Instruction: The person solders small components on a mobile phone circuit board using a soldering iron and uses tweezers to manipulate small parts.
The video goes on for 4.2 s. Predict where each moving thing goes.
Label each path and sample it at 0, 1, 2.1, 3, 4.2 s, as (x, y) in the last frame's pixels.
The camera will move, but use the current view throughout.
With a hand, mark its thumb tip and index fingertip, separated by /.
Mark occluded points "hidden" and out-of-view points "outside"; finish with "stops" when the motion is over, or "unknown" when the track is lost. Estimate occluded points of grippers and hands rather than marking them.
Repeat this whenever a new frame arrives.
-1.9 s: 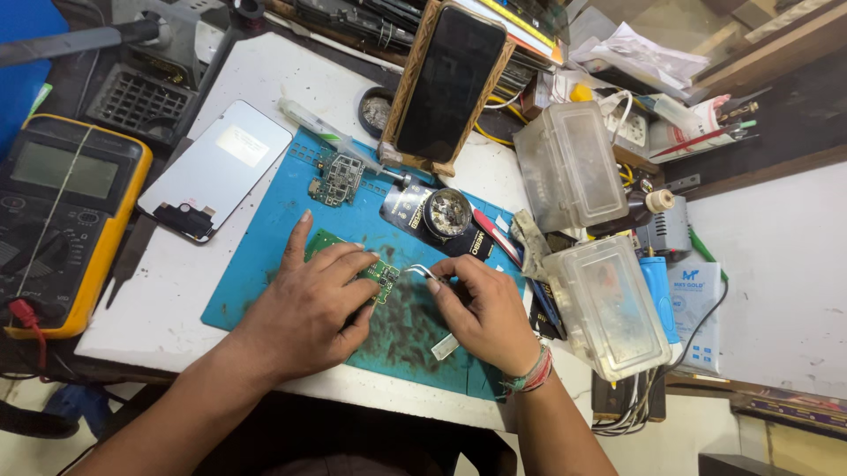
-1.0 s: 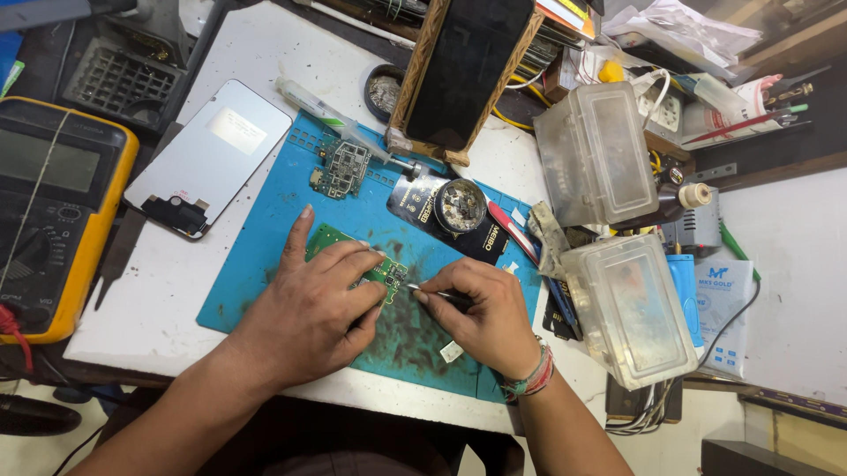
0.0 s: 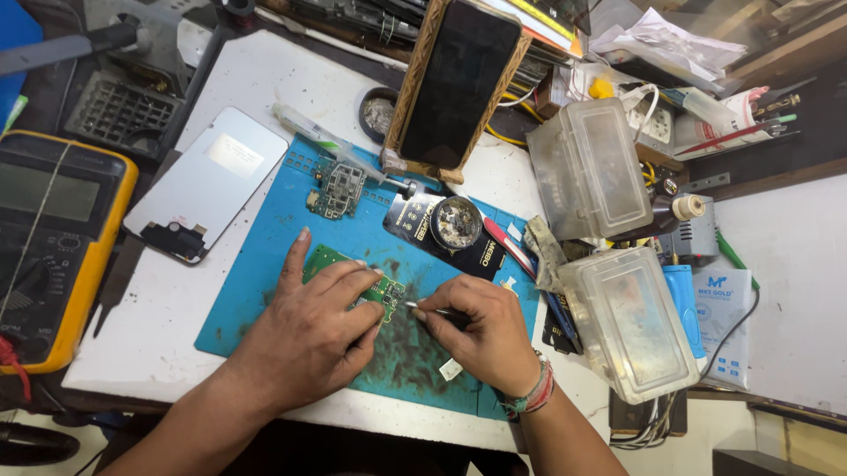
curved metal tweezers: (437, 311) (434, 309) (423, 323) (432, 267) (446, 272)
soldering iron: (69, 48) (69, 48) (69, 48) (79, 59) (491, 390)
left hand: (374, 333)/(375, 312) (372, 332)/(372, 315) (384, 333)/(379, 319) (116, 127)/(109, 75) outside/(480, 444)
right hand: (421, 316)/(424, 306) (419, 316)/(424, 306) (411, 333)/(417, 320) (464, 292)/(478, 271) (459, 381)/(486, 371)

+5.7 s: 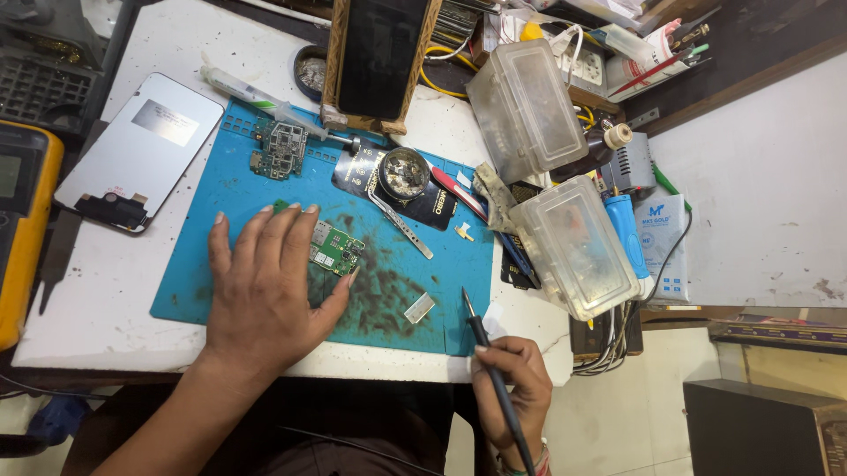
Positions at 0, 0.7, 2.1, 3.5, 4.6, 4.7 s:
soldering iron: (492, 370) (417, 351) (398, 343) stops
left hand: (344, 281)/(305, 213) (326, 311)/(322, 290) stops
right hand: (480, 365)/(481, 352) (401, 346)/(410, 329) (381, 337)/(390, 326) stops

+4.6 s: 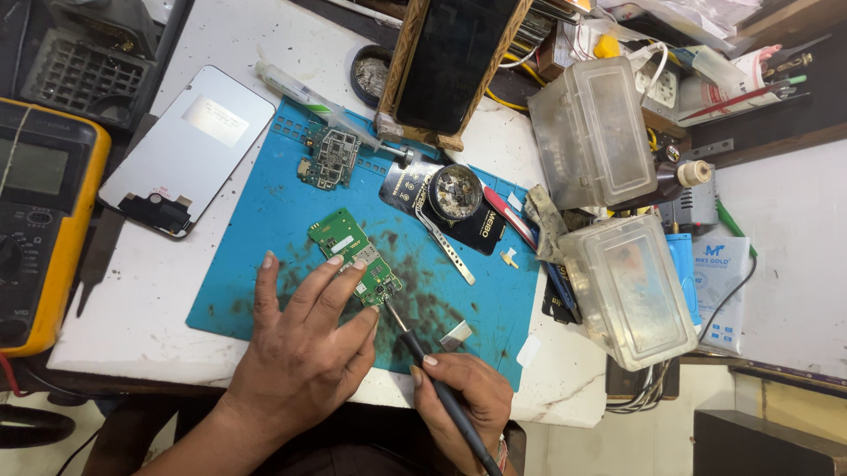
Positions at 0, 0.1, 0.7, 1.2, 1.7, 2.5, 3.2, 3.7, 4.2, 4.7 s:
soldering iron: (434, 377) (434, 376) (430, 372) (525, 382) (459, 355) (444, 371) stops
right hand: (416, 370)/(427, 361) (415, 370)/(426, 360) (424, 370)/(434, 363) (550, 422)/(632, 265) (447, 352)/(450, 338) (425, 358)/(433, 349) stops

